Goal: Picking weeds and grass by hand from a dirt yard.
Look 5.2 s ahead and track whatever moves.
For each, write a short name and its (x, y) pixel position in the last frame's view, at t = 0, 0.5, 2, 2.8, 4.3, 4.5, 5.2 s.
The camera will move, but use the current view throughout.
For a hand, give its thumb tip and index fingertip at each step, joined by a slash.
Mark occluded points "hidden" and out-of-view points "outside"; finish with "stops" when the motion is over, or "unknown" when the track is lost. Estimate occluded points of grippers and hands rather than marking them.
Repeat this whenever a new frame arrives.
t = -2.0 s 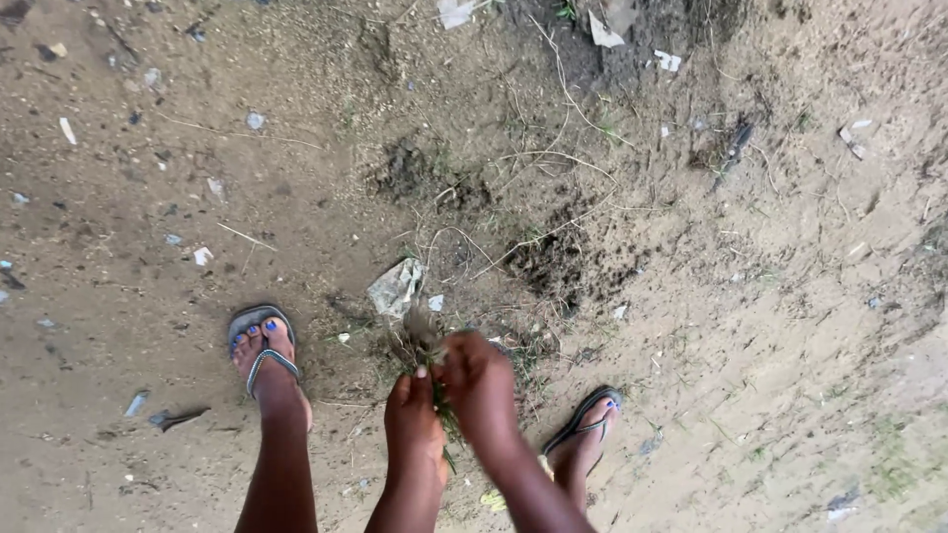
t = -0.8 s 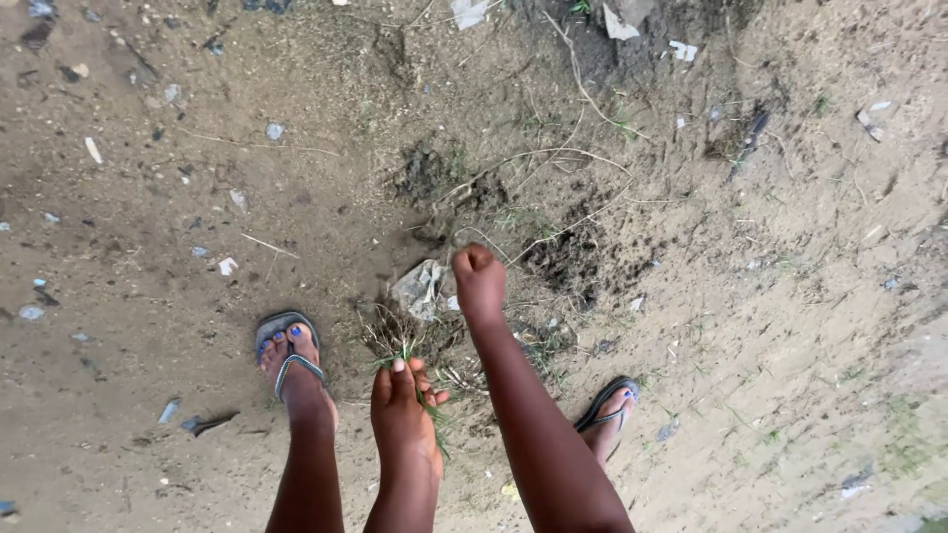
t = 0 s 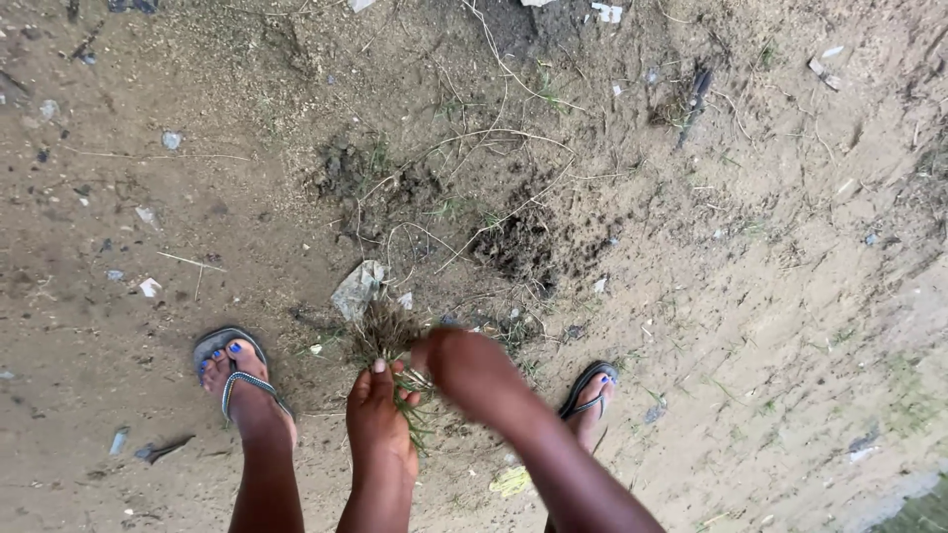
bunch of weeds with roots: (385, 346) (367, 350) (345, 345) (351, 337) (406, 371) (359, 363) (426, 176)
left hand: (380, 365)/(400, 366) (359, 367)/(384, 370) (339, 365)/(367, 372) (347, 355)/(379, 363) (399, 392)/(423, 393) (370, 381)/(392, 379) (427, 194)/(448, 210)
right hand: (433, 338)/(424, 345) (456, 208)/(459, 210) (434, 161)/(448, 168) (442, 139)/(449, 155) (416, 407)/(430, 407) (388, 446)/(393, 416) (538, 118)/(533, 95)

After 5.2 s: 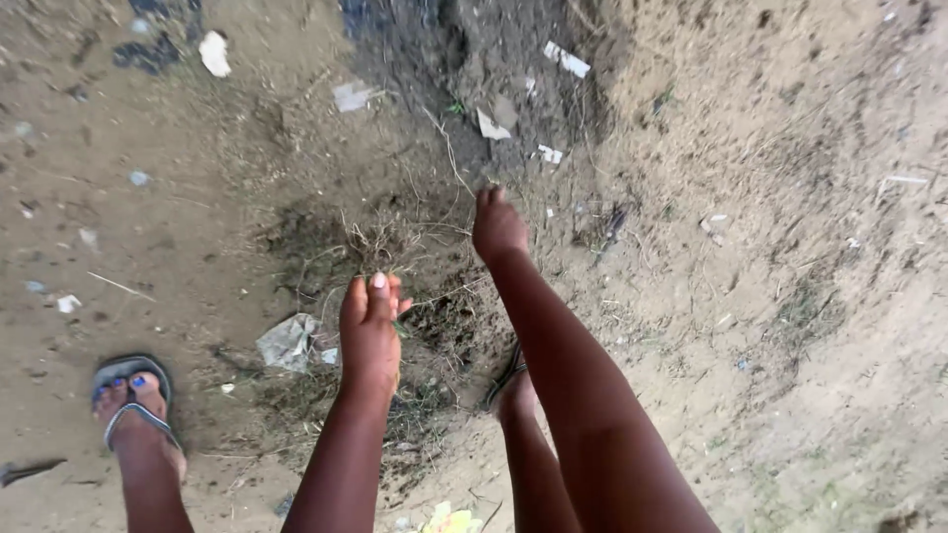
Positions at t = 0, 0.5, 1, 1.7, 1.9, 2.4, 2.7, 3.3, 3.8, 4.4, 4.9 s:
bunch of weeds with roots: (378, 261) (362, 293) (324, 301) (241, 317) (207, 315) (195, 321) (232, 325) (376, 340) (432, 357) (778, 343) outside
left hand: (375, 276)/(391, 292) (363, 306)/(379, 317) (330, 318)/(344, 328) (230, 324)/(254, 323) (205, 327)/(228, 332) (193, 335)/(224, 340) (229, 344)/(259, 340) (365, 362)/(378, 357) (400, 357)/(410, 348) (766, 366)/(757, 373) outside
right hand: (487, 219)/(486, 198) (492, 222)/(489, 222) (344, 309)/(344, 324) (274, 279)/(268, 286) (267, 198)/(269, 178) (291, 187)/(291, 192) (329, 248)/(332, 262) (373, 378)/(391, 377) (477, 412)/(473, 411) (867, 415)/(853, 406) (819, 457)/(801, 449)

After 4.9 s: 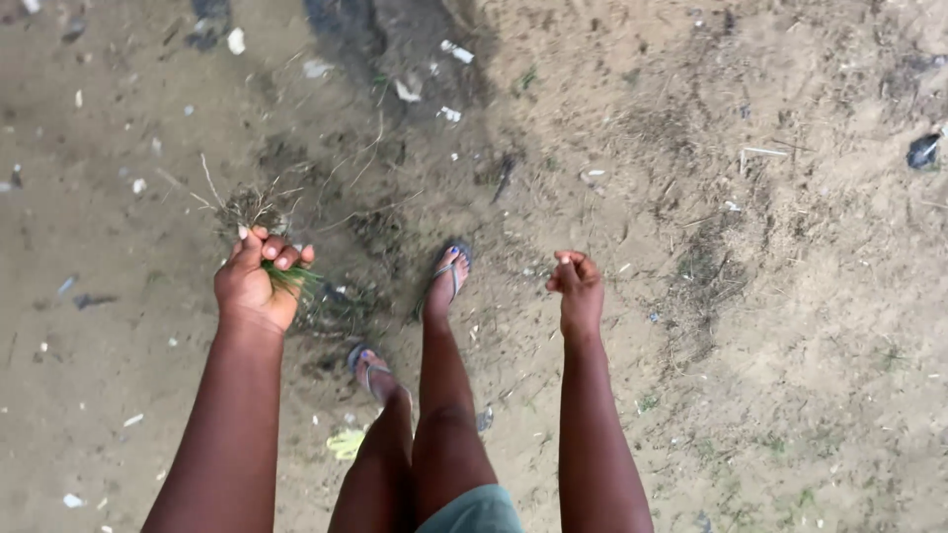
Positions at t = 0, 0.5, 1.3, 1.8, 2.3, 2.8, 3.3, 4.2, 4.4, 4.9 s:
bunch of weeds with roots: (255, 222) (260, 360) (452, 322) (324, 370) (292, 378) (302, 370) (309, 356) (306, 364) (305, 363) (320, 355)
left hand: (241, 229)/(258, 236) (257, 371)/(273, 373) (455, 335)/(468, 339) (333, 379)/(347, 380) (300, 385)/(312, 383) (309, 379)/(320, 375) (319, 363)/(330, 355) (309, 370)/(324, 370) (310, 370)/(325, 369) (326, 362)/(339, 360)
right hand: (564, 256)/(557, 255) (535, 290)/(529, 287) (618, 266)/(613, 268) (389, 303)/(384, 298) (304, 291)/(287, 292) (289, 321)/(285, 327) (320, 363)/(316, 359) (349, 286)/(345, 280) (347, 291)/(348, 290) (329, 318)/(324, 320)

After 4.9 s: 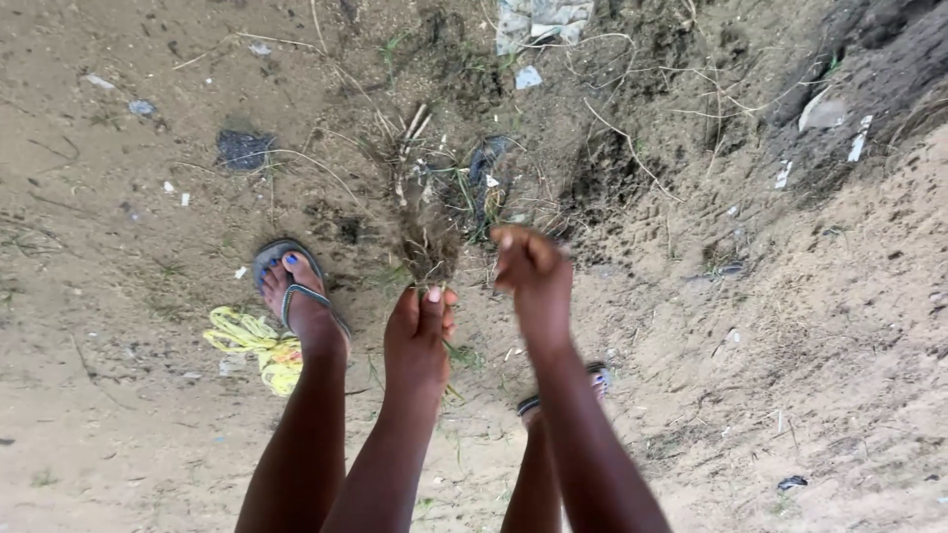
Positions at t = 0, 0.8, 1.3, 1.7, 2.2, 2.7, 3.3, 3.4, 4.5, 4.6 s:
bunch of weeds with roots: (430, 266) (433, 270) (433, 272) (432, 265) (416, 256) (453, 289) (478, 199) (504, 202) (548, 190) (555, 192)
left hand: (433, 289)/(451, 304) (439, 293)/(448, 314) (438, 294)/(450, 313) (434, 288)/(450, 306) (420, 282)/(436, 301) (456, 313)/(463, 325) (480, 223)/(468, 227) (505, 210)/(494, 215) (544, 218)/(547, 213) (546, 216)/(551, 211)
right hand: (505, 242)/(493, 235) (490, 193)/(501, 194) (554, 196)/(554, 201) (546, 137)/(540, 148) (547, 133)/(548, 141) (535, 275)/(521, 290) (585, 251)/(581, 258) (599, 244)/(592, 252) (619, 234)/(608, 242) (621, 227)/(612, 237)

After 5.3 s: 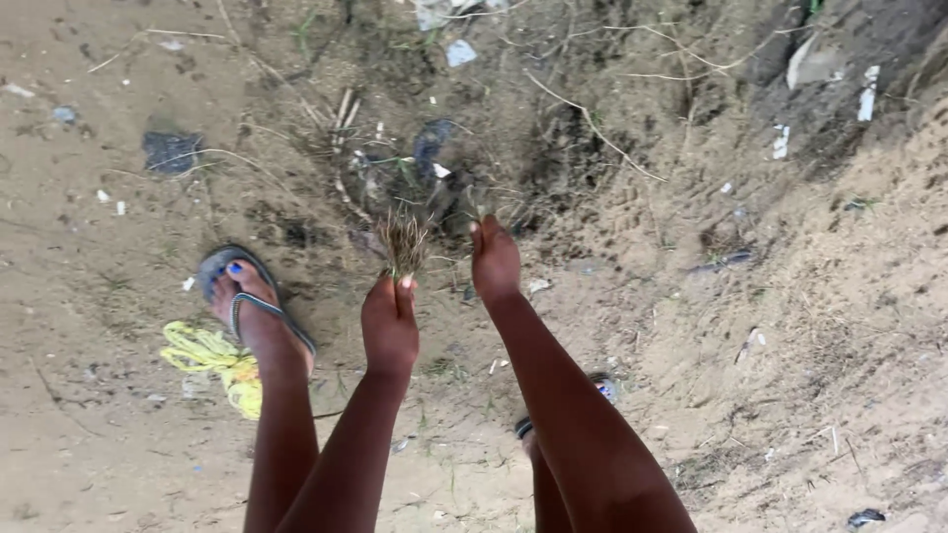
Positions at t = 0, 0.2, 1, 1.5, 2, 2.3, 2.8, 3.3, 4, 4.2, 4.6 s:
bunch of weeds with roots: (403, 253) (361, 267) (341, 260) (470, 312) (105, 399) outside outside hidden hidden hidden hidden
left hand: (408, 278)/(410, 291) (366, 289)/(377, 303) (351, 278)/(365, 290) (471, 316)/(481, 333) (177, 411)/(207, 372) outside outside unknown
right hand: (477, 222)/(484, 229) (432, 190)/(444, 192) (458, 232)/(464, 231) (476, 348)/(478, 349) (92, 478)/(123, 450) outside outside unknown

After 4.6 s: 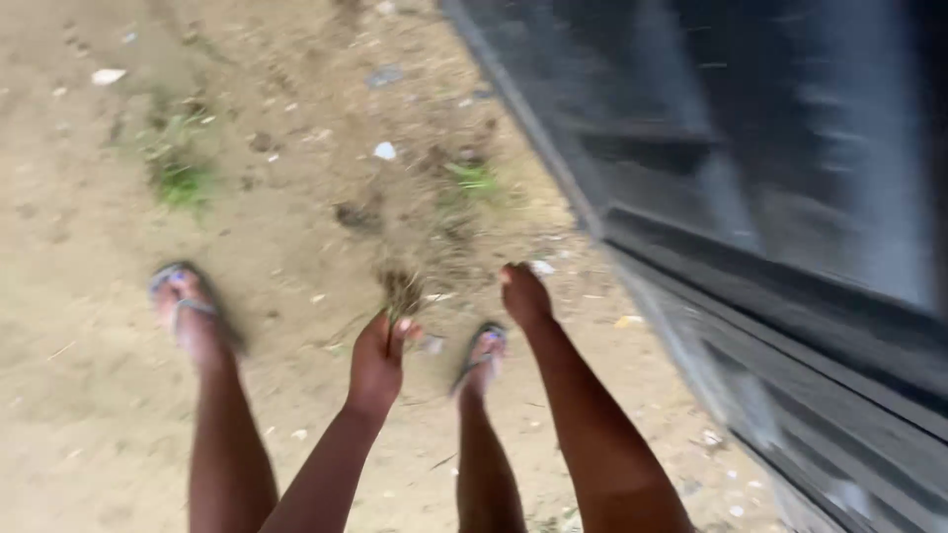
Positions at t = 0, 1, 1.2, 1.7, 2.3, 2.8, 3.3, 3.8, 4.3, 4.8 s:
bunch of weeds with roots: (398, 301) (379, 257) (385, 250) (368, 245) (384, 247) (398, 249) (389, 258) (391, 258) (369, 279) (260, 275)
small green grass tuft: (472, 179) (454, 217) (439, 236) (429, 216) hidden hidden hidden hidden hidden hidden
left hand: (406, 321)/(411, 327) (388, 267)/(396, 275) (393, 259)/(403, 265) (379, 253)/(388, 261) (386, 251)/(395, 262) (404, 254)/(411, 264) (391, 266)/(401, 275) (392, 262)/(403, 274) (367, 280)/(381, 291) (262, 286)/(281, 286)
right hand: (507, 281)/(505, 275) (457, 228)/(460, 233) (440, 248)/(438, 253) (426, 227)/(426, 231) (470, 229)/(468, 213) (459, 234)/(456, 237) (416, 281)/(408, 274) (507, 205)/(526, 202) (480, 231)/(480, 240) (252, 282)/(266, 282)

